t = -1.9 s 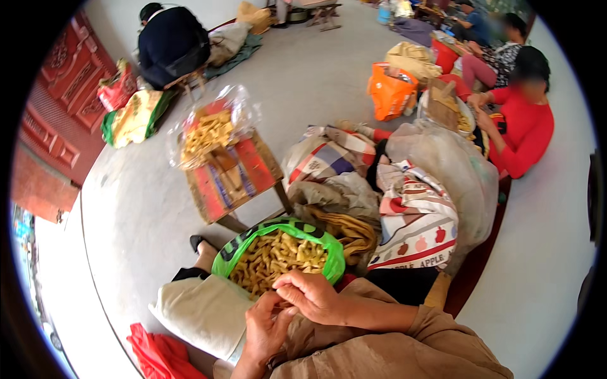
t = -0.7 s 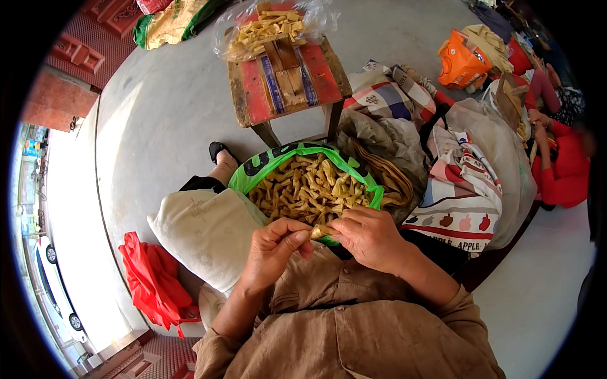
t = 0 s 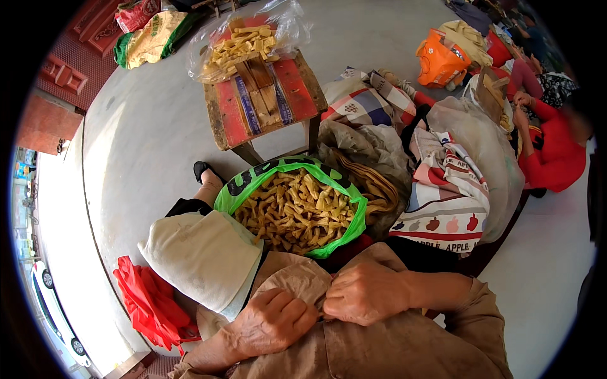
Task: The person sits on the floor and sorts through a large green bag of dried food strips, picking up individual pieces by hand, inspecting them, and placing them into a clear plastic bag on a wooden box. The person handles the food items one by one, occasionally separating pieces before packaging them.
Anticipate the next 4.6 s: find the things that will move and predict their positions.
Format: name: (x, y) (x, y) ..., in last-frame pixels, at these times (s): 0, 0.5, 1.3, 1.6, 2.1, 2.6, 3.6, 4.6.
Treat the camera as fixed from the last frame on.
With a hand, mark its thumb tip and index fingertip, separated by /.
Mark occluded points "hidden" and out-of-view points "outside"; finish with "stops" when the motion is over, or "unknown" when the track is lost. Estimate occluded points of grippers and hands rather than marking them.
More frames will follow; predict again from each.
short yellow tofu skin strip: (321, 311) (302, 259) (308, 273) (304, 245) (259, 97) (251, 151) (218, 199) (293, 227)
small yellow tofu skin offcut: hidden hidden hidden hidden hidden hidden (328, 189) (317, 201)
left hand: (299, 321)/(306, 310) (248, 243)/(257, 221) (284, 285)/(289, 272) (283, 255)/(284, 245) (244, 106)/(242, 106) (231, 157)/(229, 152) (210, 202)/(221, 199) (282, 238)/(290, 223)
right hand: (331, 315)/(344, 307) (323, 261)/(331, 272) (324, 281)/(336, 275) (318, 248)/(328, 245) (274, 90)/(281, 88) (301, 125)/(310, 124) (335, 195)/(336, 203) (320, 213)/(315, 197)

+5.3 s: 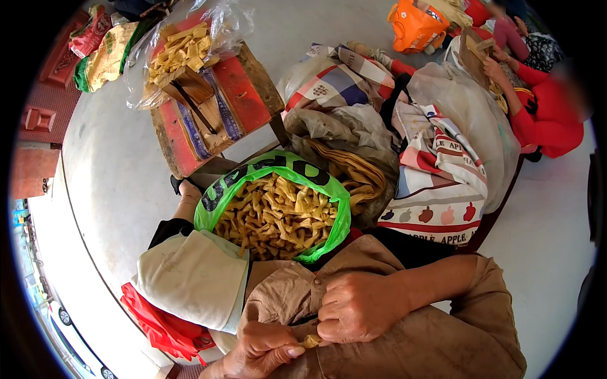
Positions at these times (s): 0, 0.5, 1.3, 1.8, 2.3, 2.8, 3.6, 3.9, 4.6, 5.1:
long yellow tofu skin strip: hidden hidden (511, 96) (561, 120) (403, 237) (397, 199) (296, 243) (300, 219) (269, 250) (273, 224)
left hand: (299, 340)/(292, 347) (268, 251)/(260, 233) (260, 246)/(258, 231) (404, 289)/(410, 267) (368, 296)/(371, 275) outside (259, 284)/(267, 285) (240, 282)/(247, 286) (274, 300)/(277, 286) (268, 266)/(267, 265)
right hand: (324, 335)/(340, 319) (344, 183)/(339, 179) (561, 91)/(540, 77) unknown

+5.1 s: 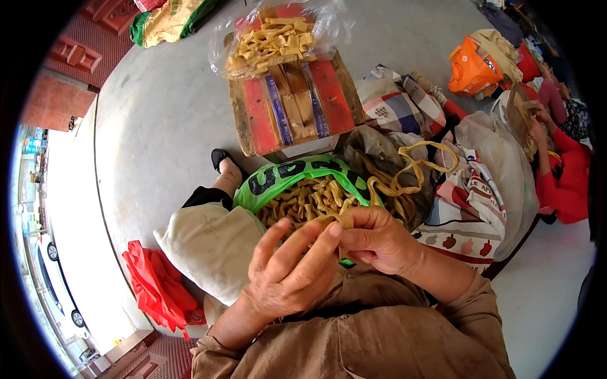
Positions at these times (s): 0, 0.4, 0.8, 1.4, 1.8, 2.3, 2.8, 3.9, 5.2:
long yellow tofu skin strip: (343, 220) (334, 215) (329, 227) (327, 215) (329, 227) (331, 233) (341, 274) (318, 208) (343, 245)
left hand: (325, 256)/(326, 254) (301, 240)/(300, 231) (326, 242)/(319, 240) (265, 220)/(272, 214) (321, 231)/(318, 210) (312, 243)/(304, 218) (310, 273)/(313, 264) (302, 205)/(317, 222) (311, 240)/(313, 232)
right hand: (340, 239)/(327, 242) (337, 222)/(328, 204) (326, 239)/(309, 206) (357, 225)/(354, 215) (354, 236)/(343, 225) (346, 250)/(346, 237) (358, 272)/(365, 265) (336, 188)/(316, 174) (356, 247)/(346, 242)

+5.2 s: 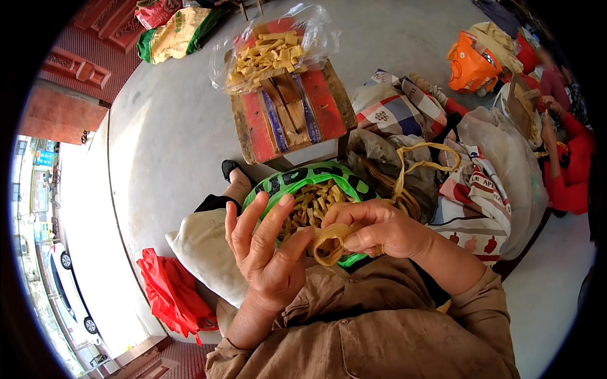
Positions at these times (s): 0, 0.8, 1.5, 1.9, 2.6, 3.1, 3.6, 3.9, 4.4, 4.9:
long yellow tofu skin strip: (334, 242) (328, 222) (315, 226) (332, 230) (338, 255) (337, 233) (342, 264) (341, 254) (316, 147) (354, 137)
left hand: (305, 237)/(305, 229) (319, 231)/(315, 223) (268, 212)/(274, 216) (284, 233)/(278, 217) (308, 254)/(315, 248) (290, 221)/(311, 233) (290, 264)/(294, 281) (316, 264)/(318, 240) (285, 161)/(286, 150) (264, 161)/(263, 149)
right hand: (346, 243)/(338, 239) (329, 224)/(321, 213) (330, 232)/(328, 210) (344, 239)/(345, 224) (360, 264)/(368, 260) (361, 238)/(365, 238) (370, 263)/(376, 256) (363, 257)/(370, 253) (347, 150)/(342, 138) (365, 135)/(359, 125)

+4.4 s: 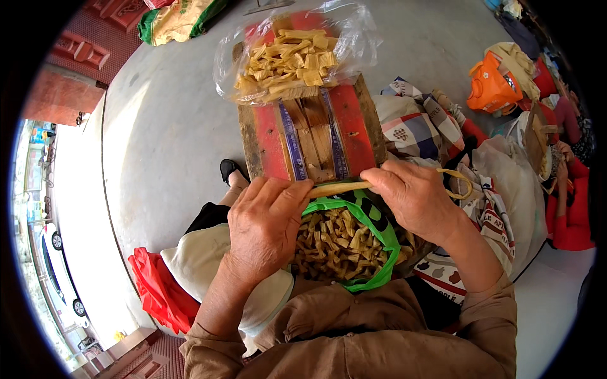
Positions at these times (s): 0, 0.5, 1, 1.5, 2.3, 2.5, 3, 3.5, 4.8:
long yellow tofu skin strip: (341, 188) (380, 171) (334, 280) (348, 278) (355, 273) (352, 274) (342, 284) (341, 274) (349, 216)
left hand: (303, 200)/(305, 188) (277, 197)/(276, 182) (273, 310)/(294, 323) (335, 305)/(343, 299) (338, 300)/(344, 294) (343, 294)/(341, 288) (297, 273)/(298, 280) (307, 279)/(306, 266) (290, 235)/(289, 217)
right hand: (373, 191)/(372, 181) (391, 170)/(388, 160) (356, 259)/(353, 246) (352, 300)/(348, 301) (357, 279)/(353, 260) (349, 279)/(338, 255) (362, 284)/(355, 261) (368, 279)/(369, 274) (371, 215)/(366, 206)

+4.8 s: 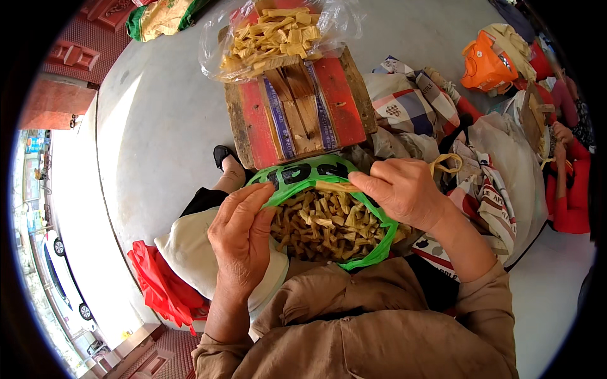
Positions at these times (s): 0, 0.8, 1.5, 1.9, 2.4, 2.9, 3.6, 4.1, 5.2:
long yellow tofu skin strip: (341, 188) (334, 248) (342, 275) (341, 246) (344, 271) (330, 250) (336, 200) (377, 114) (332, 254)
left hand: (280, 208)/(278, 189) (337, 283)/(337, 272) (321, 258)/(323, 255) (320, 266)/(325, 261) (336, 275)/(334, 277) (282, 248)/(284, 241) (303, 213)/(302, 200) (255, 155)/(253, 147) (328, 284)/(330, 275)
right hand: (365, 187)/(358, 177) (344, 272)/(338, 280) (350, 275)/(345, 271) (344, 250)/(334, 232) (339, 260)/(326, 245) (357, 259)/(359, 252) (363, 198)/(364, 192) (376, 118)/(385, 120) (336, 278)/(327, 270)

